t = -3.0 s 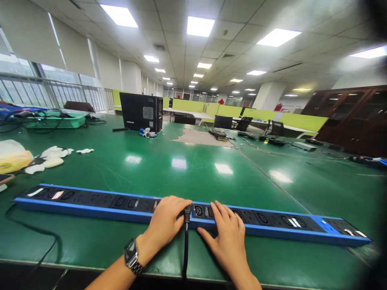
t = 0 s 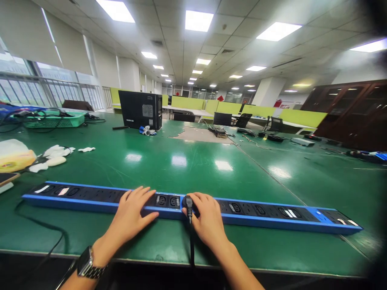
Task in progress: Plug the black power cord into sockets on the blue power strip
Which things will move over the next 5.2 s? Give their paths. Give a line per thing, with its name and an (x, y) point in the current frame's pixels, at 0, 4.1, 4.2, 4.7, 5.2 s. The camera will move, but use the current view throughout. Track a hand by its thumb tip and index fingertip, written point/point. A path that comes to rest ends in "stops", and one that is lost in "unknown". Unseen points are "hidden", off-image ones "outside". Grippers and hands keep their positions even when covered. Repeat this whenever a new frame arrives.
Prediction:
black power cord with plug: (189, 209) (232, 208) stops
left hand: (155, 212)/(156, 193) (158, 209)/(162, 194) (163, 201)/(164, 188) (164, 199)/(164, 192) (163, 199)/(165, 192)
right hand: (187, 208)/(186, 196) (225, 207)/(224, 202) (225, 207)/(224, 202) (225, 206)/(224, 203) (225, 210)/(223, 203)

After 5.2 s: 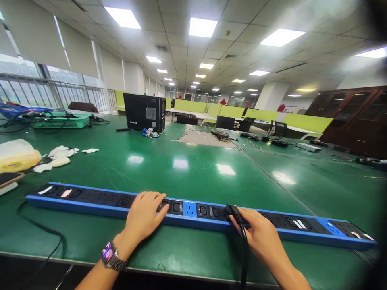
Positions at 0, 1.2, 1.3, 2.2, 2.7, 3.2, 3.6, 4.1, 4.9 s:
black power cord with plug: (237, 216) (184, 203) (184, 209) (167, 197) (147, 209) (167, 201) (190, 211) (227, 210) (238, 222)
left hand: (166, 204)/(168, 196) (185, 200)/(192, 192) (184, 205)/(191, 196) (170, 195)/(170, 183) (151, 208)/(156, 196) (164, 202)/(170, 190) (184, 210)/(190, 201) (180, 222)/(185, 194) (214, 224)/(217, 205)
right hand: (231, 217)/(229, 210) (227, 228)/(240, 208) (227, 228)/(240, 208) (227, 228)/(240, 209) (227, 228)/(240, 209) (222, 226)/(236, 209) (212, 223)/(221, 207) (219, 210)/(222, 200) (225, 229)/(243, 204)

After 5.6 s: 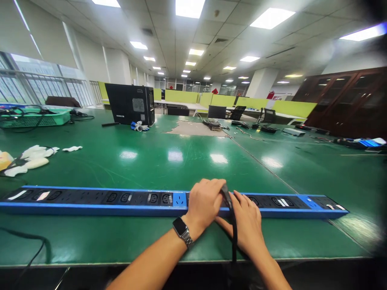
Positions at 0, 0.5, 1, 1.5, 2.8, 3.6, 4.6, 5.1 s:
black power cord with plug: (228, 199) (176, 202) (182, 208) (128, 198) (185, 194) (188, 203) (222, 204) (226, 205)
left hand: (221, 193)/(226, 183) (175, 201)/(182, 192) (185, 208)/(189, 192) (140, 196)/(138, 184) (141, 210)/(139, 186) (163, 209)/(165, 187) (216, 202)/(221, 193) (223, 209)/(227, 192)
right hand: (218, 212)/(229, 194) (216, 213)/(229, 194) (217, 213)/(228, 194) (217, 213)/(228, 194) (175, 193)/(178, 186) (181, 201)/(181, 198) (219, 212)/(226, 191) (224, 211)/(226, 192)

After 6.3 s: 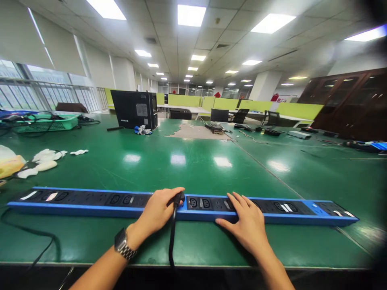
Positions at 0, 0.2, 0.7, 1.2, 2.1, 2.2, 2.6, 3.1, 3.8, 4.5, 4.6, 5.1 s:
black power cord with plug: (177, 201) (178, 207) (179, 208) (181, 208) (138, 203) (136, 201) (132, 201) (131, 202) (166, 202) (180, 207) (188, 205) (233, 208)
left hand: (177, 199)/(184, 189) (175, 204)/(186, 193) (175, 206)/(188, 195) (177, 208)/(184, 197) (139, 202)/(145, 191) (139, 201)/(145, 192) (136, 203)/(142, 193) (136, 204)/(141, 193) (168, 205)/(170, 192) (178, 204)/(183, 193) (185, 205)/(189, 191) (194, 212)/(190, 191)
right hand: (219, 215)/(227, 195) (219, 215)/(227, 195) (217, 216)/(228, 198) (217, 217)/(227, 197) (217, 216)/(228, 198) (217, 217)/(228, 198) (218, 216)/(227, 198) (218, 215)/(227, 197) (205, 217)/(210, 199) (196, 222)/(203, 198) (195, 227)/(205, 196) (227, 207)/(225, 195)

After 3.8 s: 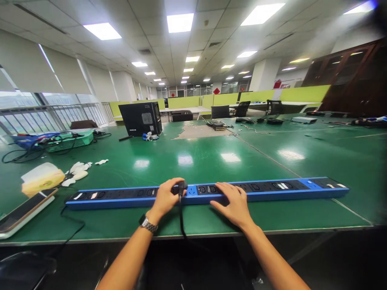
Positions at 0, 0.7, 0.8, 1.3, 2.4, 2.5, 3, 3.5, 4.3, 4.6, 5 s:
black power cord with plug: (181, 191) (193, 194) (198, 191) (235, 190) (227, 192) (228, 192) (228, 195) (184, 188) (194, 194) (161, 182) (157, 194)
left hand: (183, 193)/(183, 183) (191, 192)/(193, 183) (196, 191)/(198, 180) (204, 197)/(198, 181) (207, 197)/(200, 185) (211, 196)/(207, 182) (223, 192)/(232, 186) (190, 186)/(189, 179) (190, 193)/(196, 183) (168, 182)/(167, 176) (163, 194)/(164, 187)
right hand: (214, 200)/(216, 186) (206, 204)/(210, 185) (206, 206)/(211, 183) (229, 189)/(228, 181) (218, 193)/(229, 179) (218, 195)/(229, 181) (227, 200)/(227, 185) stops

